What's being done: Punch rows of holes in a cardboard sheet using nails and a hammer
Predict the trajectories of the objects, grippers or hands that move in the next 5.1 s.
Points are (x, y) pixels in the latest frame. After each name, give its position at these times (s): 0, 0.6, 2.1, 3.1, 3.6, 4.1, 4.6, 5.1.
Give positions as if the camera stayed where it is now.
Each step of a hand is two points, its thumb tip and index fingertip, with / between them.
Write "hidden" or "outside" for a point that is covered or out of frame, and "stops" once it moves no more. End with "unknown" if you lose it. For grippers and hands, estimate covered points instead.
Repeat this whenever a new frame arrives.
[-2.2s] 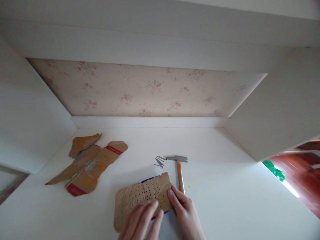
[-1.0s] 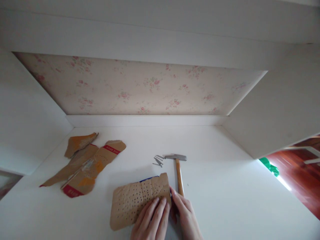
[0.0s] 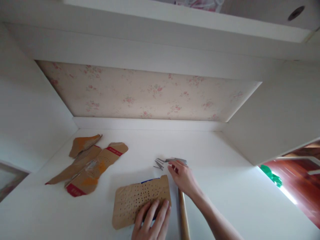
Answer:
small metal nail: hidden hidden (188, 195) (170, 192) stops
left hand: (164, 218)/(170, 207) (165, 214)/(170, 207) (163, 217)/(169, 209) (163, 218)/(169, 209) (163, 218)/(169, 209) (162, 216)/(168, 211) (162, 208)/(163, 200) (168, 197)/(170, 189)
right hand: (170, 166)/(167, 165) (164, 159)/(163, 161) (181, 198)/(176, 198) (168, 197)/(164, 205) (168, 195)/(165, 204) (167, 196)/(162, 200) (169, 196)/(162, 199) (170, 197)/(161, 195)

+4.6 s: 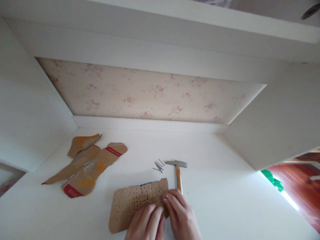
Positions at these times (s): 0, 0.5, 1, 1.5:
left hand: (161, 214)/(163, 206) (168, 203)/(170, 194) (165, 199)/(168, 202) (165, 200)/(168, 203)
right hand: (168, 201)/(162, 203) (170, 202)/(161, 199) (174, 205)/(172, 194) (184, 202)/(184, 191)

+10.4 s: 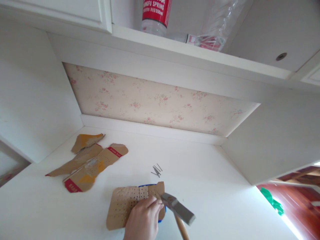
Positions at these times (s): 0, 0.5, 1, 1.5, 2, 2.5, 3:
perforated cardboard sheet: (136, 206) (135, 206) (136, 207) (137, 207) (144, 209) (144, 206) (143, 206)
wooden-handled hammer: hidden hidden hidden (175, 185) (183, 189) (181, 191) (180, 192)
small metal nail: hidden (162, 204) (161, 203) (152, 194) (160, 201) (165, 204) (164, 205)
left hand: (157, 204)/(162, 212) (157, 203)/(163, 209) (160, 205)/(163, 209) (157, 196)/(156, 207) (164, 203)/(164, 215) (165, 205)/(167, 215) (164, 207)/(167, 217)

